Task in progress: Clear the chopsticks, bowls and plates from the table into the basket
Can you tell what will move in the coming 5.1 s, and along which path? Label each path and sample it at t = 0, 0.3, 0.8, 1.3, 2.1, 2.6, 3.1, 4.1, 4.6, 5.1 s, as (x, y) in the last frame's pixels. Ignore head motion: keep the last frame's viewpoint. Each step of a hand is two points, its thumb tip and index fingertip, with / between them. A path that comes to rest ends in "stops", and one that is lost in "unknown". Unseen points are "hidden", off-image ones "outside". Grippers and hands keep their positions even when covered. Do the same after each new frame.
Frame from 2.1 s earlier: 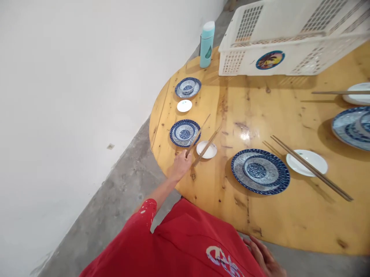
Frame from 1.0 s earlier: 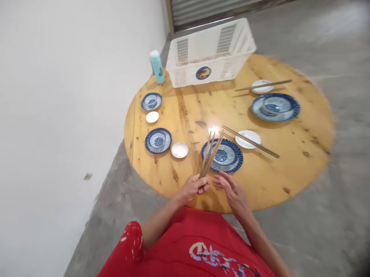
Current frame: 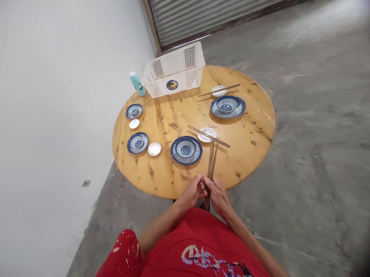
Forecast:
bunch of wooden chopsticks: (211, 173) (207, 174) (194, 155) (203, 153) (289, 136) (283, 110) (248, 91) (278, 43) (262, 51) (260, 56)
pair of wooden chopsticks: (209, 136) (209, 136) (209, 137) (217, 140) hidden hidden hidden hidden hidden hidden
pair of wooden chopsticks: (220, 90) (220, 90) (220, 90) (220, 90) (220, 90) (220, 90) (220, 90) (250, 69) hidden hidden
left hand: (203, 172)/(205, 185) (216, 177)/(219, 182) (198, 149)/(199, 156) (205, 146)/(208, 153) (298, 128)/(300, 139) (292, 95)/(289, 107) (245, 81)/(248, 86) (298, 33)/(294, 45) (269, 41)/(267, 58) (263, 48)/(267, 59)
right hand: (203, 177)/(204, 186) (204, 179)/(208, 189) (220, 148)/(225, 143) (222, 157)/(222, 165) (308, 162)/(304, 174) (311, 133)/(308, 145) (316, 102)/(316, 115) (270, 34)/(261, 50) (262, 42)/(256, 55) (255, 47)/(247, 63)

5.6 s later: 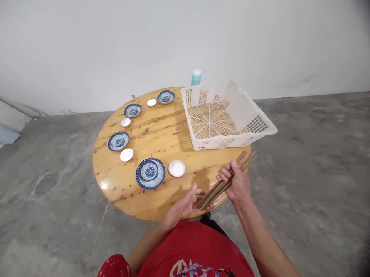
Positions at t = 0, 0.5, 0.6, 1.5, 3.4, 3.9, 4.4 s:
bunch of wooden chopsticks: (225, 182) (227, 173) (219, 170) (214, 165) hidden hidden hidden
left hand: (198, 182)/(209, 197) (201, 178)/(211, 182) (199, 177)/(208, 184) (213, 197)/(212, 191) (177, 225)/(178, 229) (180, 227)/(180, 231) (180, 223)/(180, 228)
right hand: (231, 158)/(228, 170) (222, 164)/(224, 174) (214, 169)/(216, 178) (202, 163)/(207, 172) unknown

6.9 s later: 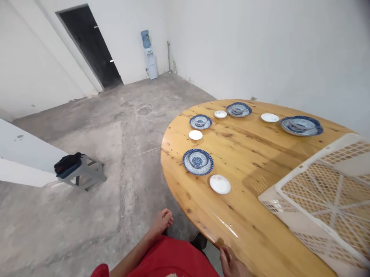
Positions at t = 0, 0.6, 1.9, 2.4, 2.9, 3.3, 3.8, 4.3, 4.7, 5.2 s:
left hand: (172, 213)/(171, 217) (129, 202)/(129, 208) (143, 147)/(142, 151) (138, 128)/(138, 133) (155, 121)/(155, 125) (158, 107)/(156, 113) (167, 101)/(165, 104) (182, 97)/(182, 99) (196, 94)/(194, 96) (216, 94)/(214, 95)

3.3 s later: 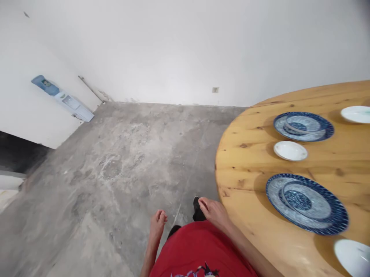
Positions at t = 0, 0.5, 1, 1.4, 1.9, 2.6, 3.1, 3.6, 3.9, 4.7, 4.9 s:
left hand: (166, 209)/(166, 214) (158, 169)/(158, 175) (172, 145)/(172, 145) (186, 128)/(184, 132) (218, 116)/(215, 119) (257, 96)/(251, 100) (266, 91)/(263, 95) (315, 69)/(310, 74) outside outside outside
right hand: (201, 202)/(199, 205) (191, 172)/(190, 175) (190, 157)/(188, 159) (205, 129)/(201, 133) (238, 127)/(232, 131) (250, 111)/(243, 117) (255, 107)/(249, 114) (257, 110)/(252, 116) (258, 115)/(251, 121) (260, 110)/(253, 114) (264, 106)/(257, 112)

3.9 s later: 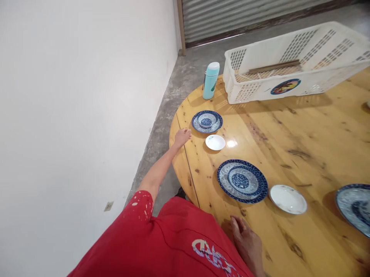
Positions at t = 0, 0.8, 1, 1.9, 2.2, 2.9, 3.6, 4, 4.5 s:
blue patterned bowl: (207, 121) (208, 121) (209, 120) (246, 177) (246, 178) (243, 176) (249, 212) outside outside
left hand: (190, 130)/(190, 135) (199, 119)/(201, 122) (201, 117)/(202, 120) (235, 165)/(232, 169) (235, 167)/(232, 168) (238, 167)/(233, 171) (240, 195)/(237, 199) (287, 259)/(281, 265) outside
right hand: (231, 219)/(229, 220) (217, 212)/(216, 215) (218, 210)/(217, 213) (261, 185)/(261, 187) (258, 189)/(262, 190) (253, 185)/(248, 191) (261, 228)/(252, 228) outside outside

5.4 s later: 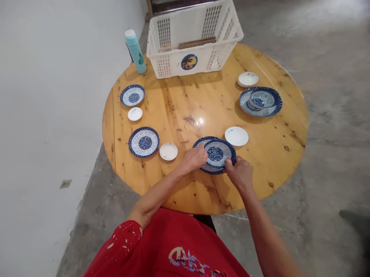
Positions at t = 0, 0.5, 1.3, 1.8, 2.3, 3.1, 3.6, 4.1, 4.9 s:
blue patterned bowl: (217, 153) (213, 153) (212, 153) (216, 155) (231, 192) (246, 191) (309, 179) outside (319, 92)
right hand: (227, 159)/(227, 164) (226, 156)/(228, 148) (224, 156)/(225, 157) (226, 159)/(223, 163) (244, 189)/(238, 193) (262, 195)/(252, 197) (330, 180)/(314, 184) outside (331, 89)/(330, 97)

